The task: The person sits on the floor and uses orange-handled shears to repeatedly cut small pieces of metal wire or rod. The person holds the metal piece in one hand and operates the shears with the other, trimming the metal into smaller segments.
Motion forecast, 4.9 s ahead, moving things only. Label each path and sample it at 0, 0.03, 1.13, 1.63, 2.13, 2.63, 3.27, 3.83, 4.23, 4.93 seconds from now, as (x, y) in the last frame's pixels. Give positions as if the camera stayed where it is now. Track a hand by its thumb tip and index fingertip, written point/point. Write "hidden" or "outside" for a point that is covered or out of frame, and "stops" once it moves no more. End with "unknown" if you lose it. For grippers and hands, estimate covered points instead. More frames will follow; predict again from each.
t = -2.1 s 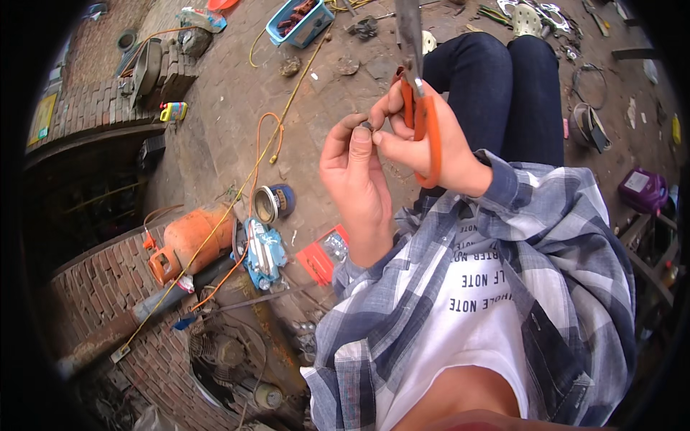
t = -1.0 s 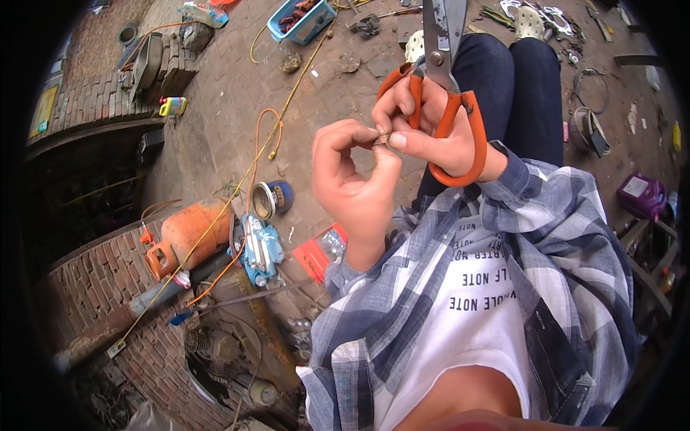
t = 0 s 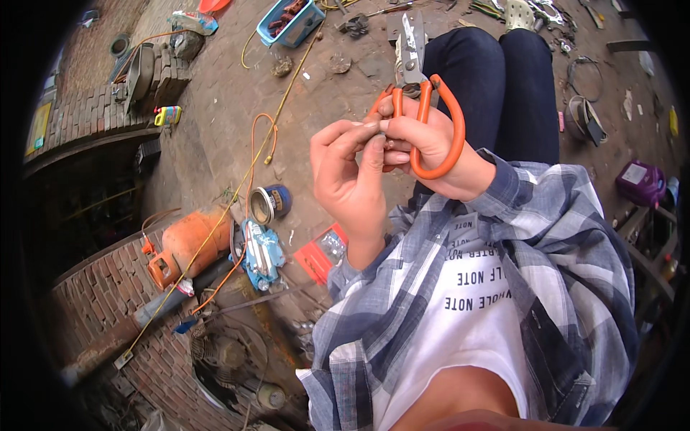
orange-handled shears: (413, 84) (414, 84) (373, 143) (369, 142) (367, 141) (366, 136) (362, 131) stops
small copper-colored metal piece: (382, 131) (381, 132) (328, 137) (320, 137) (317, 138) (318, 134) (313, 132) stops
left hand: (378, 139)/(367, 127) (375, 138)/(365, 127) (323, 146)/(313, 132) (321, 148)/(308, 135) (320, 148)/(311, 137) (316, 144)/(307, 132) (308, 141)/(302, 132) (314, 142)/(304, 131) (313, 142)/(303, 127) (313, 139)/(301, 117)
right hand: (387, 123)/(383, 119) (386, 123)/(383, 118) (381, 180)/(389, 119) (377, 182)/(387, 121) (376, 184)/(386, 121) (375, 179)/(386, 113) (376, 166)/(388, 106) (376, 173)/(393, 112) (377, 164)/(393, 114) (378, 158)/(388, 110)

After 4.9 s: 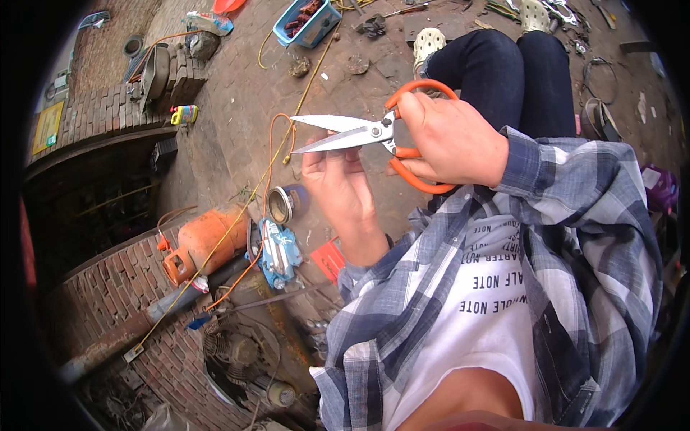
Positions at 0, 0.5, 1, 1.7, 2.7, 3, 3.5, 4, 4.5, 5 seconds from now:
small copper-colored metal piece: (333, 133) (336, 134) (336, 134) (336, 130) (343, 132) (340, 139) (344, 141) (343, 139) stops
left hand: (334, 140)/(322, 118) (333, 142)/(327, 130) (334, 141)/(328, 129) (339, 140)/(330, 128) (341, 144)/(336, 132) (337, 147)/(333, 135) (343, 147)/(336, 135) (344, 147)/(337, 136) (347, 144)/(338, 130) (346, 147)/(335, 130)
right hand: (399, 160)/(409, 111) (396, 165)/(405, 109) (397, 164)/(410, 116) (399, 162)/(417, 123) (399, 166)/(405, 116) (398, 172)/(403, 119) (401, 178)/(408, 124) (414, 167)/(413, 127) (414, 162)/(416, 122) (408, 162)/(415, 125)

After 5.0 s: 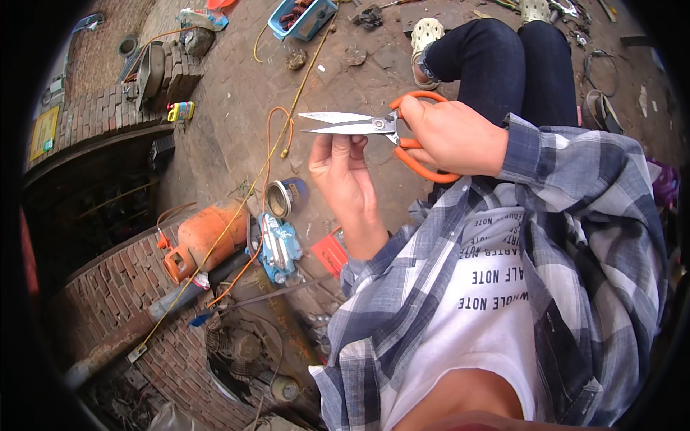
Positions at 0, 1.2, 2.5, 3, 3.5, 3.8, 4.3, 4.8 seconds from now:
orange-handled shears: (386, 127) (387, 133) (385, 135) (388, 131) (386, 127) (388, 130) (387, 130) (374, 104)
small copper-colored metal piece: (340, 123) (342, 132) (346, 133) (347, 130) stops
left hand: (343, 135)/(330, 117) (340, 141)/(334, 131) (345, 141)/(336, 131) (344, 138)/(339, 129) stops
right hand: (407, 150)/(413, 111) (406, 165)/(411, 115) (411, 162)/(412, 115) (415, 152)/(413, 114) (402, 152)/(405, 103) (406, 160)/(409, 110) (404, 154)/(405, 106) (361, 131)/(389, 133)

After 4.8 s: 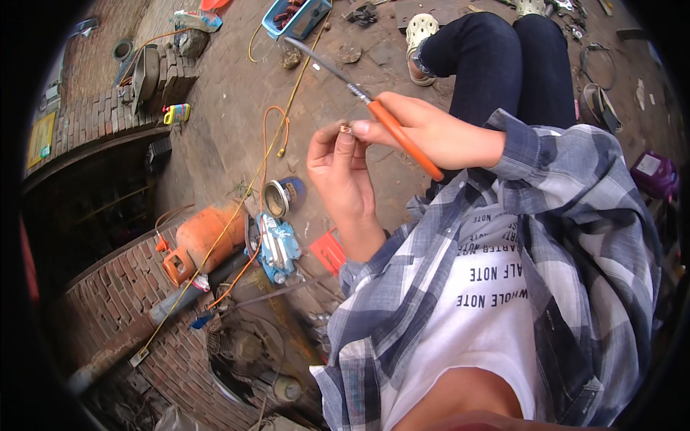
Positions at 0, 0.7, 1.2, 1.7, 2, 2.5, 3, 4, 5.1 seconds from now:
orange-handled shears: (369, 101) (378, 130) (382, 133) (385, 137) (386, 135) (384, 135) (383, 133) (382, 133) (383, 127)
left hand: (343, 136)/(338, 127) (329, 148)/(327, 124) (334, 150)/(322, 130) (336, 146)/(332, 138) (337, 147)/(331, 135) (337, 143)/(330, 136) (333, 138)/(328, 132) (333, 143)/(329, 131) (336, 134)/(330, 128)
right hand: (356, 129)/(385, 130) (390, 168)/(390, 108) (394, 165)/(398, 106) (396, 172)/(405, 116) (397, 170)/(407, 114) (394, 172)/(411, 116) (397, 163)/(411, 115) (395, 162)/(412, 118) (391, 156)/(409, 106)

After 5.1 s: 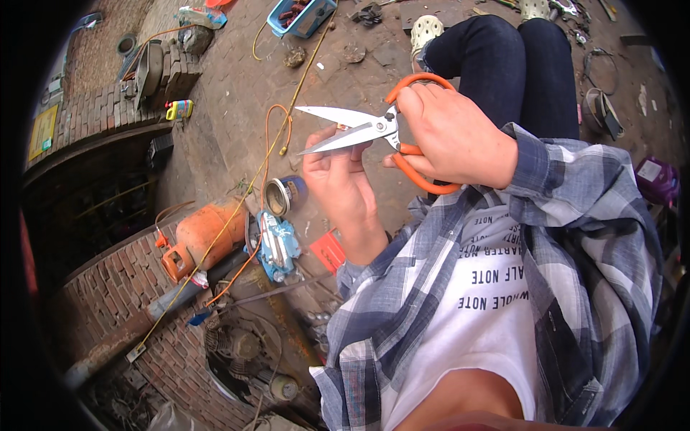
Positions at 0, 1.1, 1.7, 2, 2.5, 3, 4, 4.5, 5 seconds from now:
left hand: (339, 134)/(333, 127) (353, 137)/(343, 132) (352, 139)/(341, 134) (352, 136)/(345, 134) (354, 140)/(346, 135) (352, 137)/(344, 134) (346, 135)/(340, 130) (354, 136)/(344, 133) (348, 136)/(339, 132)
right hand: (394, 157)/(412, 107) (401, 169)/(411, 110) (409, 164)/(417, 115) (400, 165)/(407, 105) (408, 166)/(416, 116) (401, 169)/(413, 114) (400, 165)/(409, 109) (405, 167)/(418, 118) (413, 157)/(420, 117)

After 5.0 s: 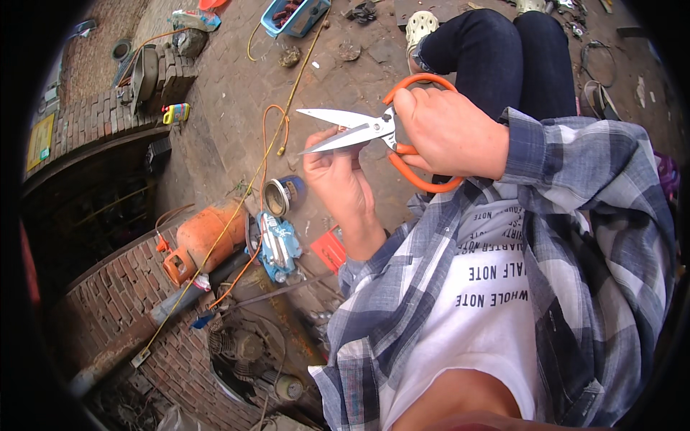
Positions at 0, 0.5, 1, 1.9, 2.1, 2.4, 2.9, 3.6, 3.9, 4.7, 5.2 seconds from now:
orange-handled shears: (384, 127) (384, 125) (386, 127) (374, 108) (376, 98) (380, 92) (383, 87) (383, 85) (383, 89) (376, 103) (374, 124)
small copper-colored metal piece: (342, 128) (346, 126) (349, 131) (341, 134) (346, 134) (345, 128) (345, 124) (366, 128) (353, 124) (349, 122) (332, 121)
left hand: (343, 135)/(334, 132) (351, 131)/(338, 127) (354, 136)/(343, 134) (338, 139)/(330, 125) (341, 138)/(332, 123) (342, 136)/(336, 118) (346, 133)/(345, 115) (363, 137)/(361, 131) (346, 134)/(345, 125) (343, 132)/(339, 120) (325, 139)/(318, 129)
right hand: (409, 154)/(415, 113) (392, 157)/(408, 106) (402, 156)/(413, 109) (368, 147)/(378, 140) (365, 143)/(373, 134) (361, 136)/(361, 124) (362, 124)/(362, 124) (376, 128)/(385, 140) (363, 136)/(366, 126) (370, 143)/(382, 104) (381, 158)/(386, 102)

